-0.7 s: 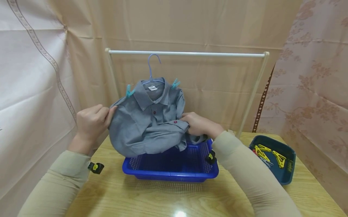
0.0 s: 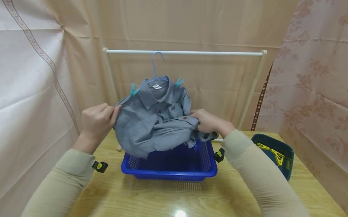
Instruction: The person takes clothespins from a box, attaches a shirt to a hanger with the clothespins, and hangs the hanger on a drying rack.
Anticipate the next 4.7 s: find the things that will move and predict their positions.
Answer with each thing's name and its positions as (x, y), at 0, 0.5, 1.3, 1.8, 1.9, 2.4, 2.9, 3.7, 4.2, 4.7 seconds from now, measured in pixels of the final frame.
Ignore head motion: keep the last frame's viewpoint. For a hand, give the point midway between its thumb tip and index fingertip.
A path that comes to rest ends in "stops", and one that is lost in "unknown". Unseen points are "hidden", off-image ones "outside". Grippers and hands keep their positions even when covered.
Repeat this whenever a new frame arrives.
grey shirt pinned on a purple hanger: (157, 118) (163, 117) (175, 115) (185, 117) (187, 117) (197, 119) (207, 120) (207, 118) (206, 125) (205, 127)
left hand: (115, 112) (121, 110) (133, 110) (143, 111) (145, 112) (156, 115) (168, 116) (178, 114) (179, 115) (180, 115)
right hand: (190, 123) (198, 120) (213, 117) (220, 117) (222, 117) (231, 119) (240, 120) (230, 126) (224, 136) (218, 144)

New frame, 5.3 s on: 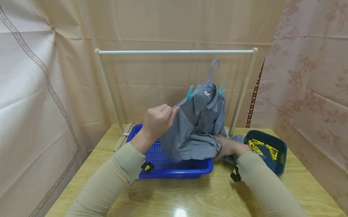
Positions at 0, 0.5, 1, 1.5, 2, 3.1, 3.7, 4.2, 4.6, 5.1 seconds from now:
left hand: (174, 114) (172, 114) (169, 111) (168, 111) (168, 110) (167, 109) (166, 109) (166, 109) (167, 109) (170, 105)
right hand: (211, 147) (208, 147) (213, 141) (222, 128) (229, 114) (253, 83) (247, 87) (243, 92) stops

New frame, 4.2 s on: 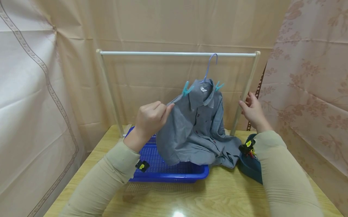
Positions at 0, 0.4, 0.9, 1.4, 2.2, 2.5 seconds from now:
grey shirt pinned on a purple hanger: (196, 125) (196, 125) (200, 123) (208, 117) (216, 118) hidden
left hand: (167, 111) (168, 112) (172, 107) (180, 97) (201, 95) unknown

